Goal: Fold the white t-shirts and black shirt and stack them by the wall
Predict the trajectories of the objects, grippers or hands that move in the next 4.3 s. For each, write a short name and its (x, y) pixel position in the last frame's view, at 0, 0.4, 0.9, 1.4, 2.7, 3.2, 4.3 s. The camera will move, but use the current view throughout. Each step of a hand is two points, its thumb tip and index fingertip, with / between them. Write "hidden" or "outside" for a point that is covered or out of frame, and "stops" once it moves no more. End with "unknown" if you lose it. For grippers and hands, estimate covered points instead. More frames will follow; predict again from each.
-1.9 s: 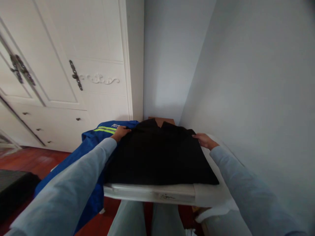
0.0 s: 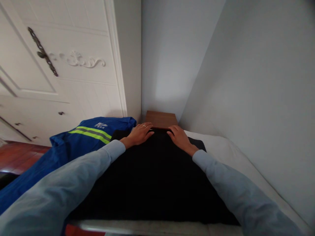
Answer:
left hand: (153, 133)/(153, 127) (145, 142)/(145, 133) (153, 155)/(154, 142) (149, 159)/(151, 148) (92, 235)/(89, 203) outside/(82, 228) (111, 201)/(106, 201)
right hand: (166, 133)/(165, 130) (170, 145)/(169, 137) (166, 155)/(166, 142) (173, 165)/(170, 152) (244, 230)/(231, 195) outside (188, 215)/(189, 211)

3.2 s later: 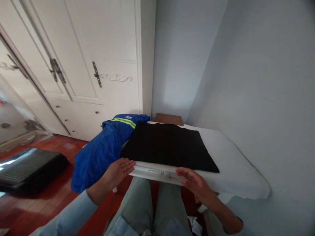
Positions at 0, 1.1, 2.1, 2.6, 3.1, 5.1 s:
black shirt: (167, 145) (168, 143) (166, 144) (167, 146) (172, 144) (209, 161)
left hand: (128, 160)/(130, 157) (140, 153)/(138, 151) (133, 147)/(133, 143) (135, 142)/(135, 143) (138, 134)/(138, 130) (190, 125)/(189, 124)
right hand: (183, 178)/(178, 170) (183, 160)/(184, 160) (198, 132)/(194, 134) (188, 133)/(188, 132) (195, 122)/(194, 123) (253, 182)/(252, 185)

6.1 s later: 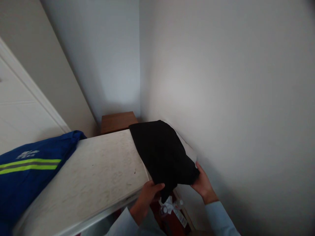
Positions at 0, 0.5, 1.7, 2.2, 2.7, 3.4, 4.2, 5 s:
left hand: (165, 183)/(165, 183) (156, 190)/(154, 186) (158, 194)/(156, 193) unknown
right hand: (192, 163)/(187, 162) (199, 165)/(190, 166) (188, 152)/(188, 151) (166, 126)/(166, 125) (155, 123)/(158, 123) (154, 121)/(157, 122) (145, 128)/(144, 127) (151, 135)/(151, 130)

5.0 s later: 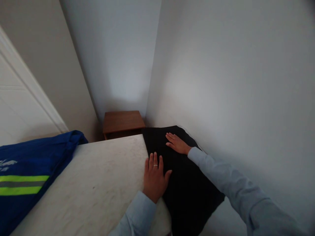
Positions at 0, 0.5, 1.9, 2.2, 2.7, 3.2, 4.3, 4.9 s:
left hand: (170, 169)/(161, 156) (169, 167)/(161, 156) (167, 168)/(160, 155) (167, 168)/(160, 155) (176, 176)/(173, 159) (180, 190)/(174, 164) (178, 188)/(173, 163) (177, 186)/(173, 164)
right hand: (166, 144)/(164, 136) (173, 139)/(175, 132) (212, 163)/(215, 166) (217, 163)/(216, 164) (195, 156)/(190, 150) (197, 154)/(195, 147) (232, 191)/(222, 183) (233, 183)/(224, 180)

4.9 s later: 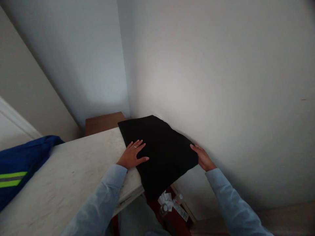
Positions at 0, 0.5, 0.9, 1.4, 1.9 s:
black shirt: (160, 151) (158, 148) (155, 147) stops
left hand: (148, 158)/(146, 144) (147, 155)/(143, 144) (161, 185)/(157, 162) (160, 191)/(155, 169) (158, 193)/(156, 174)
right hand: (190, 145)/(186, 146) (190, 148)/(189, 149) (173, 150)/(172, 141) (171, 138)/(171, 134) (160, 134)/(163, 128)

